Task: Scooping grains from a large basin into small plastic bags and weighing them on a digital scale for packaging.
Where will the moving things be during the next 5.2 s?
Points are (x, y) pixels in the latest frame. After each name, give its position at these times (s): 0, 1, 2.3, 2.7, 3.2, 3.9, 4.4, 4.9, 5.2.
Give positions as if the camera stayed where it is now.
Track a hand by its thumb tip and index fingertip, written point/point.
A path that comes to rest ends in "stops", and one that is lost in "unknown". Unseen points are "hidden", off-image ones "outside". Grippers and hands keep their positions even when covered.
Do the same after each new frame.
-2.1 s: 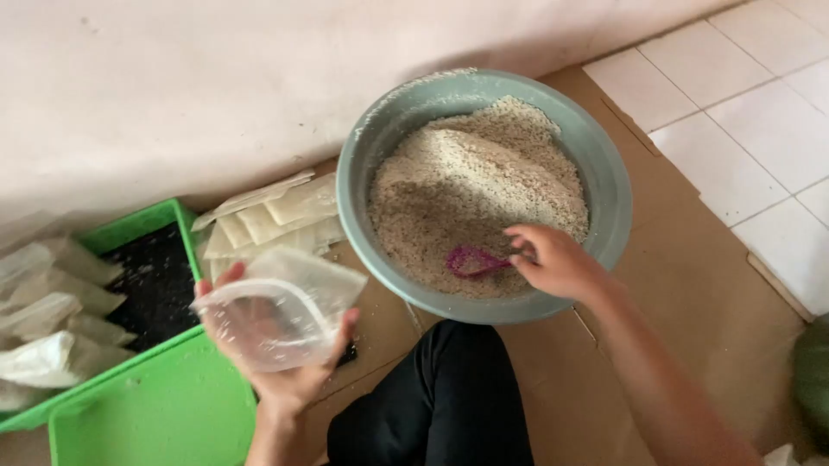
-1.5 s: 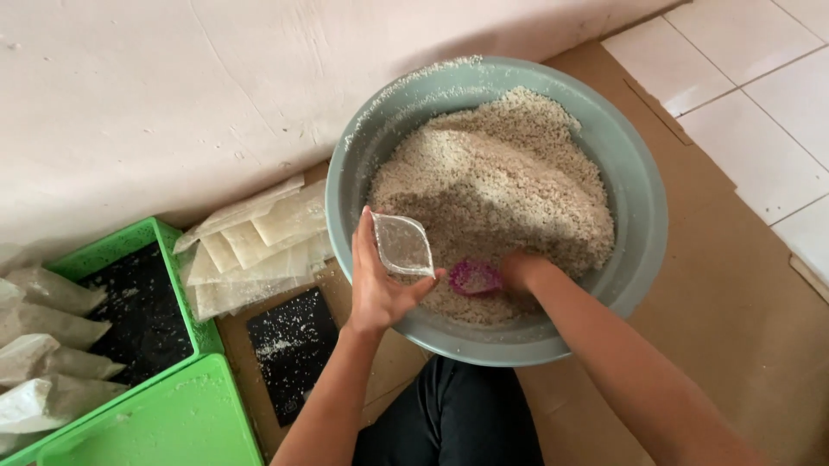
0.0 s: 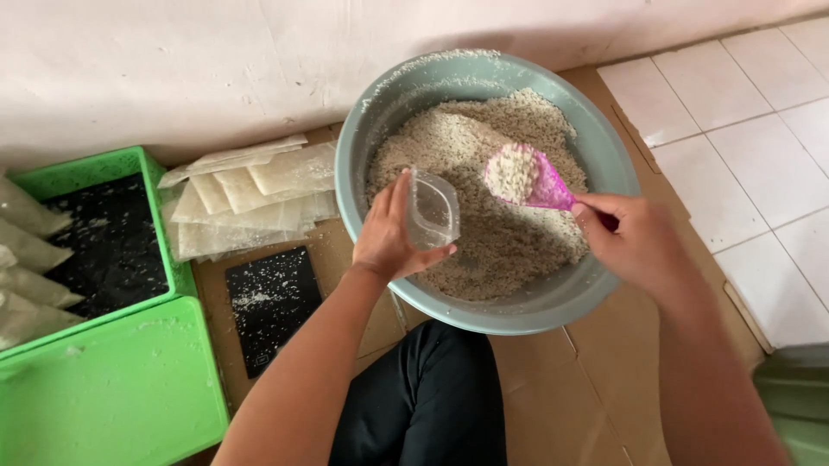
pink plastic scoop: (541, 185) (535, 197) (524, 234) (478, 202) (450, 204) (465, 232) (469, 264) (524, 227) (484, 200)
left hand: (457, 250)/(409, 170) (452, 253)/(402, 174) (452, 256)/(402, 174) (452, 257)/(404, 175) (454, 252)/(395, 169) stops
right hand: (579, 212)/(571, 202) (574, 221)/(575, 225) (561, 251)/(553, 245) (509, 228)/(501, 219) (489, 242)/(490, 227) (484, 249)/(490, 247) (481, 269)/(507, 275) (558, 249)/(551, 246) (516, 227)/(505, 213)

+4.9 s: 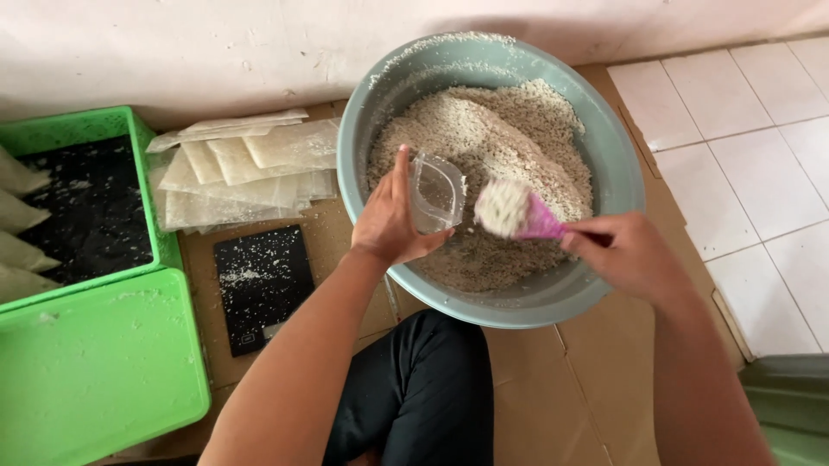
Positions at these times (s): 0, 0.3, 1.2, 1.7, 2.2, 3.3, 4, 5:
pink plastic scoop: (531, 217) (496, 186) (481, 242) (476, 255) (539, 215) (480, 243) (496, 252) (545, 221)
right hand: (564, 243)/(556, 240) (526, 216)/(516, 201) (506, 255)/(516, 262) (486, 257)/(514, 268) (579, 242)/(575, 231) (505, 251)/(509, 252) (523, 261)/(516, 265) (579, 256)/(587, 243)

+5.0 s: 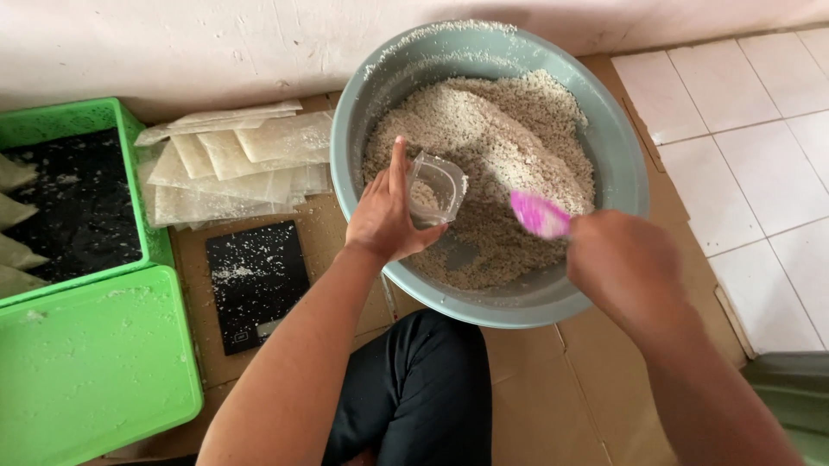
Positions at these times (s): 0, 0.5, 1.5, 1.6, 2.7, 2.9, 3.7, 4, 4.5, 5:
pink plastic scoop: (544, 216) (501, 239) (513, 235) (520, 222) (471, 248) (458, 255) (483, 182) (477, 176) (461, 233) (468, 259)
right hand: (579, 252)/(587, 240) (525, 257)/(542, 267) (555, 260)/(544, 248) (563, 253)/(553, 241) (499, 259)/(506, 264) (475, 266)/(478, 270) (538, 222)/(535, 199) (532, 220)/(529, 196) (490, 249)/(496, 253) (500, 266)/(493, 263)

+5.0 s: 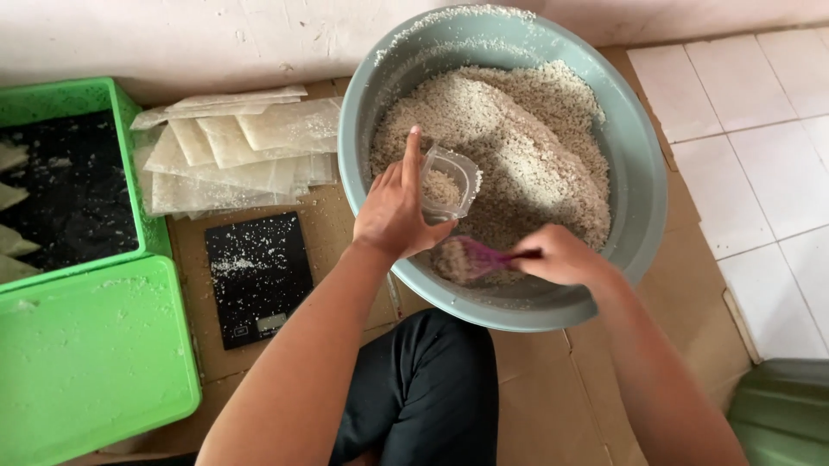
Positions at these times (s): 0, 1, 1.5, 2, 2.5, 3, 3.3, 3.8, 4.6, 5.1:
clear plastic zip bag: (448, 185) (448, 183) (448, 188) (476, 208) (479, 226) (448, 252) (294, 312) (239, 308) stops
pink plastic scoop: (482, 259) (542, 179) (462, 242) (449, 268) stops
left hand: (453, 227)/(409, 133) (452, 224)/(410, 132) (456, 233)/(416, 135) (405, 226)/(389, 153) (376, 244)/(376, 210) (384, 243)/(391, 228) (211, 318)/(210, 307) (199, 307)/(199, 303) (199, 318)/(204, 305) (205, 317)/(209, 307)
right hand: (512, 265)/(504, 262) (580, 226)/(581, 204) (451, 236)/(471, 218) (525, 199)/(520, 193) (522, 222)/(520, 217) (538, 210)/(546, 203) (377, 258)/(376, 248) (280, 286)/(275, 283) (277, 296)/(271, 286) (285, 294)/(272, 282)

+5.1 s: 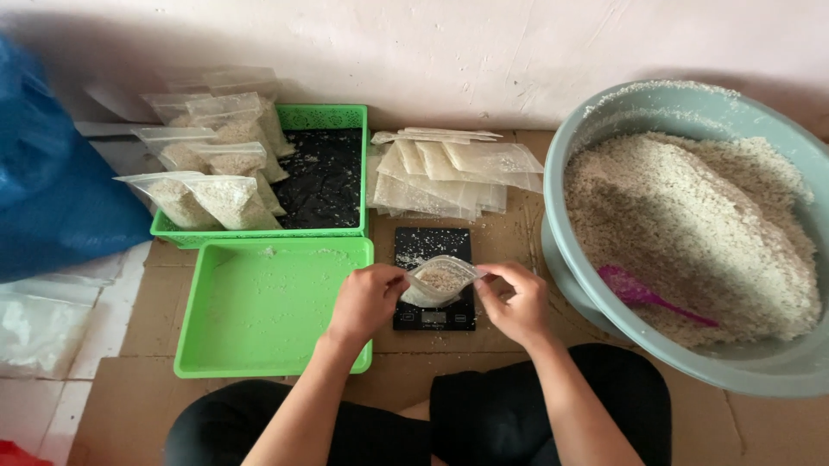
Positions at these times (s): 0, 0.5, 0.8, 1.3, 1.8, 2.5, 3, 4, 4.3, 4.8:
pink plastic scoop: (642, 294) (642, 294) (642, 294) (642, 294) (642, 294) (642, 294) (640, 285) (629, 262) (610, 272) (638, 270)
left hand: (405, 286)/(408, 279) (405, 281)/(408, 278) (403, 276)/(405, 273) (401, 280)/(405, 277) (403, 283)/(406, 280) (399, 283)/(392, 286) (399, 319)/(373, 295) (388, 318)/(364, 298) (389, 317)/(366, 300) (405, 298)/(378, 264)
right hand: (477, 281)/(474, 267) (478, 276)/(476, 274) (475, 273)/(473, 273) (473, 272)/(470, 272) (478, 271)/(477, 271) (495, 283)/(493, 253) (691, 294)/(681, 298) (652, 271)/(655, 279) (637, 276)/(635, 287) (663, 279)/(688, 308)

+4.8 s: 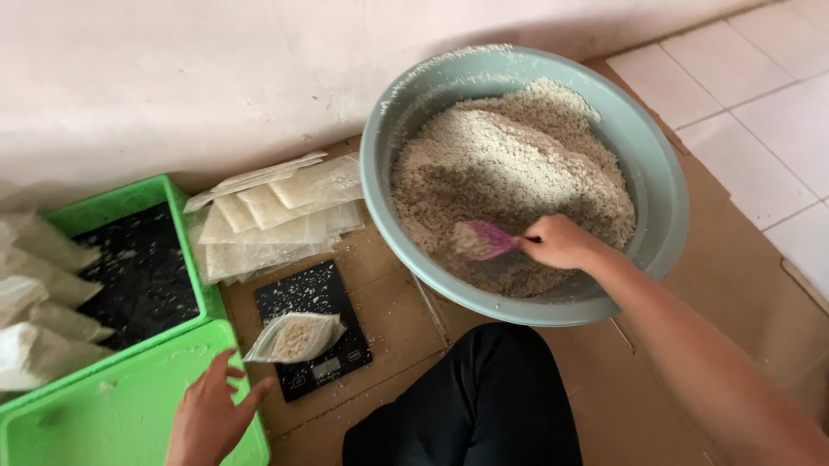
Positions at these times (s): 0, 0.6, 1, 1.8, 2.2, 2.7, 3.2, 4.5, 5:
pink plastic scoop: (492, 241) (491, 232) (335, 287) (315, 315) (354, 250) (503, 229) (477, 235) (326, 303) (310, 321)
left hand: (273, 377)/(235, 351) (272, 408)/(270, 354) (289, 423)/(281, 352) (288, 433)/(278, 351) (266, 416)/(255, 348) (255, 385)/(222, 342) (263, 376)/(232, 334) (275, 421)/(268, 358) (277, 421)/(269, 357)
right hand: (513, 242)/(540, 261) (524, 247)/(526, 263) (377, 296)/(392, 311) (355, 327)/(364, 315) (394, 279)/(399, 291) (530, 241)/(549, 263) (493, 238)/(508, 259) (366, 319)/(364, 311) (359, 329)/(354, 321)

